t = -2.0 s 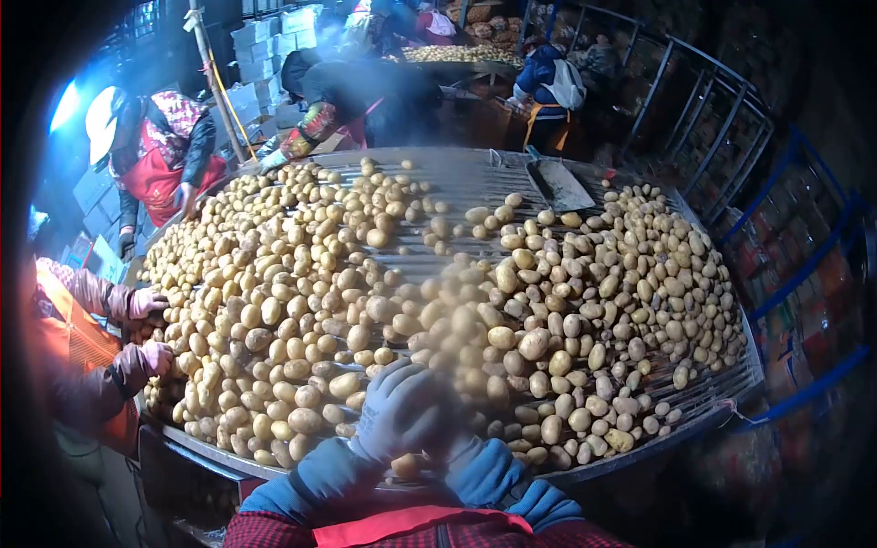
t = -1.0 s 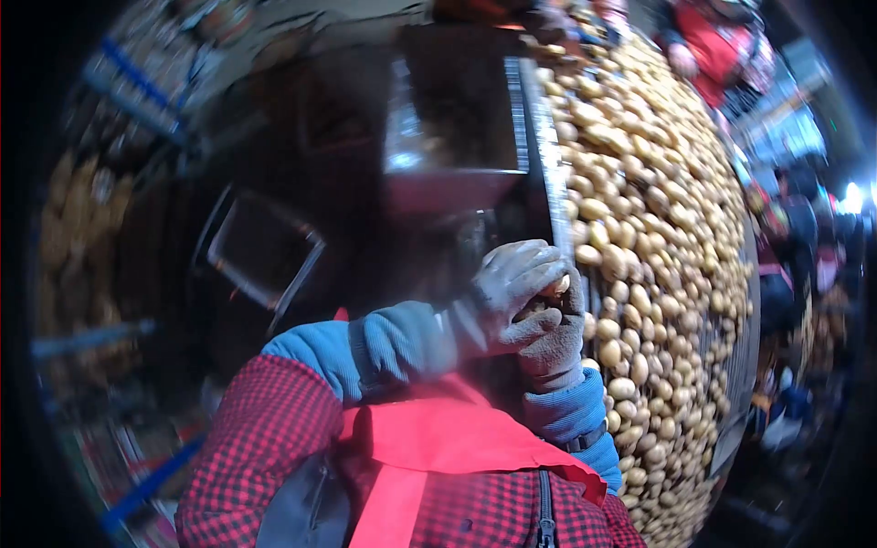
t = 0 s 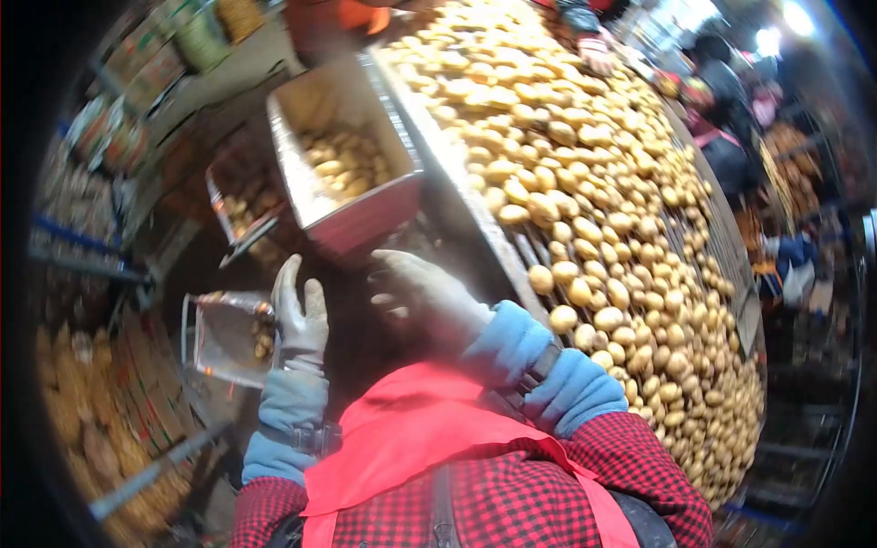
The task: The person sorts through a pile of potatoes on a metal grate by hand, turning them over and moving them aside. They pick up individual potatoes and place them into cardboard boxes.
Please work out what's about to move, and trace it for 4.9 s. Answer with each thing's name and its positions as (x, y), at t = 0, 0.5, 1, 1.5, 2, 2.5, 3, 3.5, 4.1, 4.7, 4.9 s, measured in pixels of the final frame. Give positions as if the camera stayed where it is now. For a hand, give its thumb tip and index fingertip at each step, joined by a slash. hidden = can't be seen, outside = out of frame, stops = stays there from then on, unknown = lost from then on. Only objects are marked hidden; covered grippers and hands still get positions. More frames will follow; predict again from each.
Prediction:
left hand: (314, 283)/(295, 261) (543, 234)/(572, 205) (538, 144)/(567, 129) (591, 179)/(606, 176) (591, 220)/(606, 224) (608, 233)/(612, 239) (601, 234)/(617, 241) (598, 247)/(616, 245) (605, 251)/(618, 241) (616, 253)/(645, 237) (605, 253)/(648, 252)
right hand: (393, 263)/(376, 258) (613, 310)/(594, 289) (629, 300)/(611, 281) (566, 220)/(572, 216) (615, 248)/(632, 237) (611, 266)/(632, 244) (613, 266)/(634, 254) (614, 270)/(635, 254) (618, 248)/(626, 252) (646, 256)/(628, 236) (642, 237)/(632, 231)

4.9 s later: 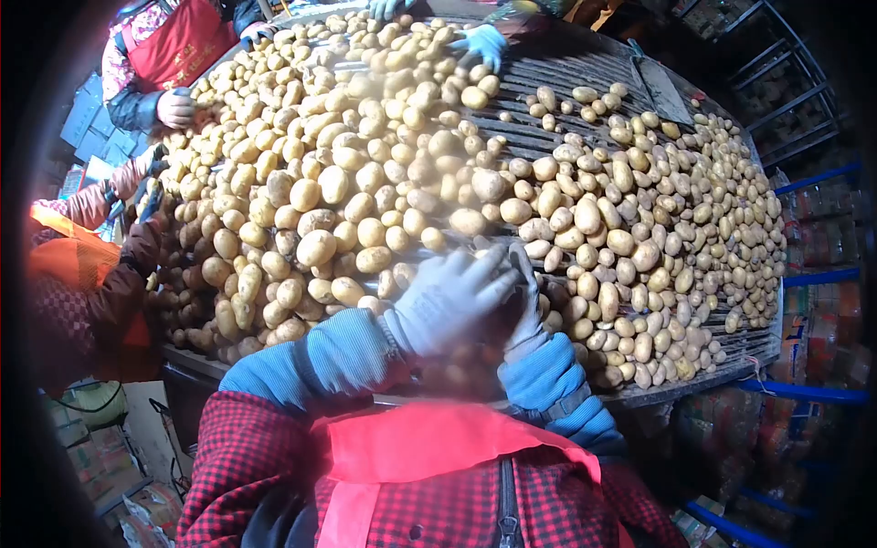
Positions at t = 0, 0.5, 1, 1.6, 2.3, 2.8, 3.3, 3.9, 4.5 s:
handful of yellow potatoes: (501, 279) (519, 273) (523, 271) (531, 270) stops
left hand: (475, 322)/(515, 273) (480, 167)/(490, 133) (494, 181)/(500, 163) (435, 185)/(440, 157) (481, 204)/(490, 178) (459, 229)/(474, 215) (482, 197)/(483, 186) (492, 198)/(494, 187) (491, 216)/(502, 201)
right hand: (491, 270)/(476, 247) (546, 254)/(512, 241) (558, 250)/(519, 236) (559, 246)/(531, 235) (569, 252)/(542, 235) (569, 246)/(537, 231) (566, 250)/(536, 233) (562, 252)/(532, 234) (567, 248)/(529, 231)

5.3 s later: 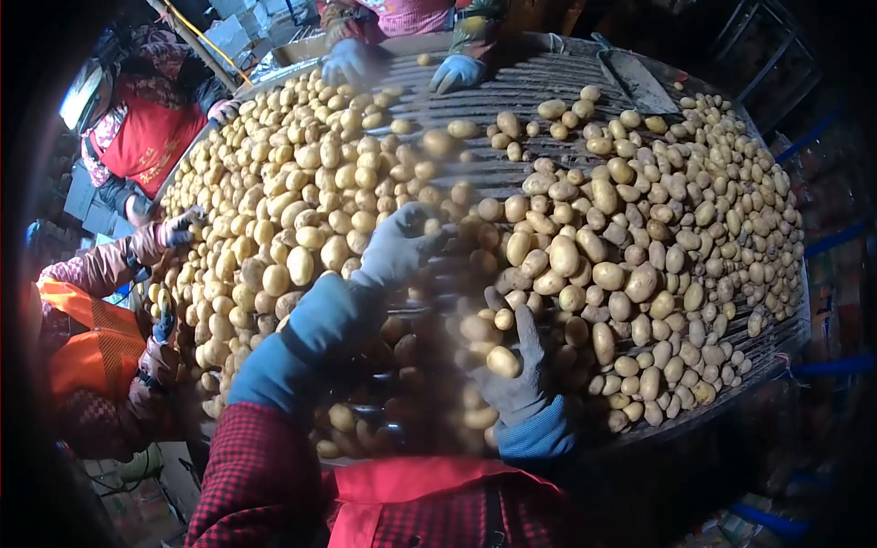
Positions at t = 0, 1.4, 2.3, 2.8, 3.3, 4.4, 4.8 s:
left hand: (450, 239)/(449, 228) (424, 340)/(430, 295) (362, 305)/(376, 298) (363, 309)/(375, 301) (354, 319)/(365, 304) (448, 269)/(450, 258) (447, 261)/(463, 251)
right hand: (527, 313)/(491, 293) (527, 302)/(485, 293) (532, 303)/(491, 285) (535, 305)/(491, 290) (550, 320)/(507, 289) (540, 306)/(503, 282) (538, 309)/(501, 284)

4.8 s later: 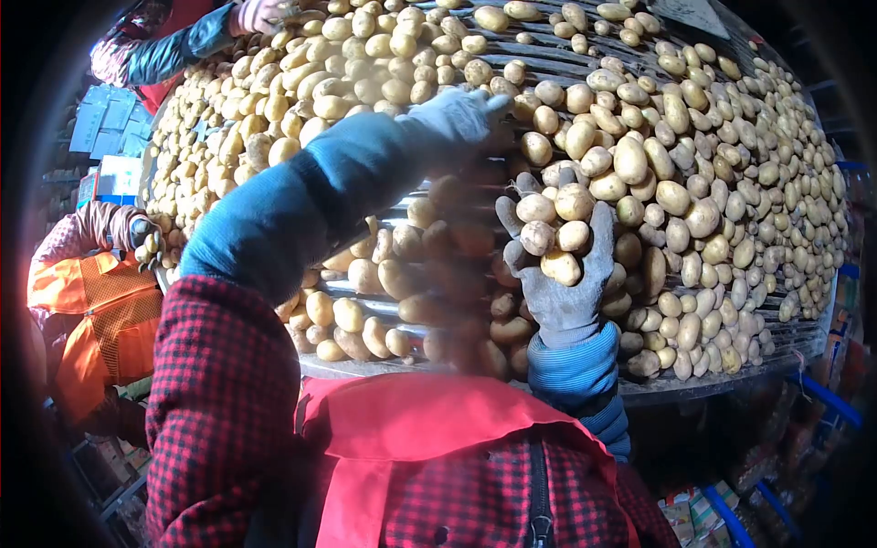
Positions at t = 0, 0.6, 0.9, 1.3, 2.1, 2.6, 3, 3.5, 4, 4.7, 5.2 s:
handful of yellow potatoes: (556, 230) (538, 227) (520, 239) (452, 278) (389, 339) (295, 381) (270, 411) (257, 389) (297, 336) (387, 273) (403, 266)
few small yellow potatoes: hidden (450, 173) (444, 211) (400, 267) (320, 402) (303, 481) (318, 501) hidden hidden hidden hidden
left hand: (493, 142)/(513, 134) (455, 175)/(459, 148) (454, 218)/(449, 182) (343, 251)/(360, 217) (285, 394)/(296, 365) (285, 485)/(284, 472) (303, 506)/(304, 497) (195, 446)/(195, 441) (286, 388)/(245, 355) (292, 282)/(284, 253) (290, 284)/(304, 261)
right hand: (605, 211)/(562, 172) (591, 206)/(547, 174) (571, 210)/(518, 197) (446, 285)/(452, 227) (389, 289)/(358, 306) (269, 360)/(255, 359) (246, 395)/(243, 401) (234, 367)/(238, 370) (285, 302)/(271, 306) (386, 267)/(372, 235) (395, 246)/(381, 221)

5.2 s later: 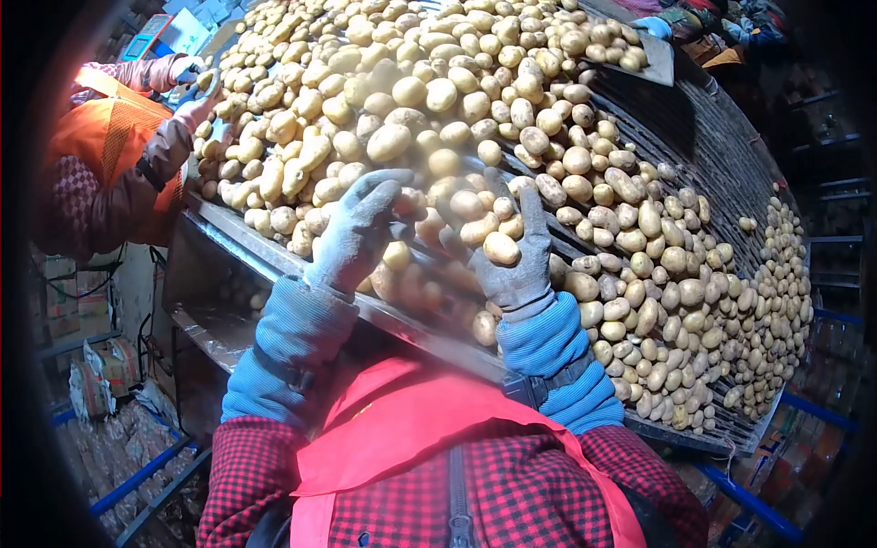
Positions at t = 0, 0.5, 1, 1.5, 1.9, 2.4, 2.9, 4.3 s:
handful of yellow potatoes: (488, 225) (491, 232) (505, 230) (528, 199) (466, 237) (352, 257) (204, 352) hidden
left hand: (399, 186)/(413, 177) (439, 185)/(442, 150) (491, 262)/(516, 232) (435, 245)/(455, 212) (414, 254)/(405, 202) (306, 321)/(293, 292) (222, 402)/(210, 391) (471, 242)/(484, 223)
right hand: (498, 205)/(482, 183) (513, 199)/(485, 178) (539, 178)/(495, 167) (550, 176)/(511, 158) (490, 208)/(454, 191) (348, 239)/(336, 210) (181, 320)/(189, 331) (625, 288)/(591, 265)

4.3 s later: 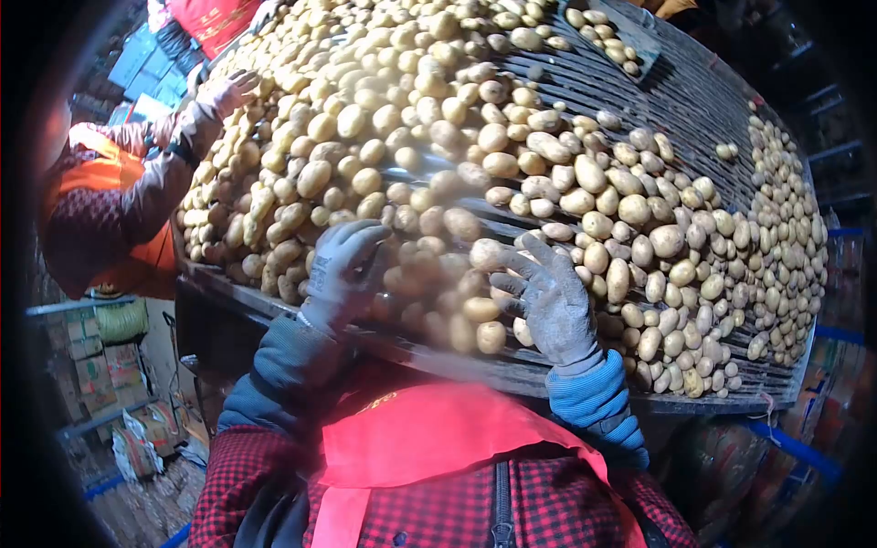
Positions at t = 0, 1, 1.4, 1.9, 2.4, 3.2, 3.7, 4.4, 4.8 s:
left hand: (383, 250)/(388, 229) (522, 94)/(517, 87) (465, 118)/(470, 93) (363, 111)/(367, 91) (398, 90)/(403, 60) (379, 105)/(388, 81) (379, 174)/(387, 139) (445, 73)/(462, 42) (435, 59)/(424, 42)
right hand: (558, 256)/(520, 241) (530, 96)/(542, 85) (461, 147)/(479, 112) (377, 215)/(384, 170) (400, 233)/(400, 192) (432, 201)/(449, 156) (387, 217)/(404, 172) (496, 108)/(494, 83) (501, 118)/(505, 91)

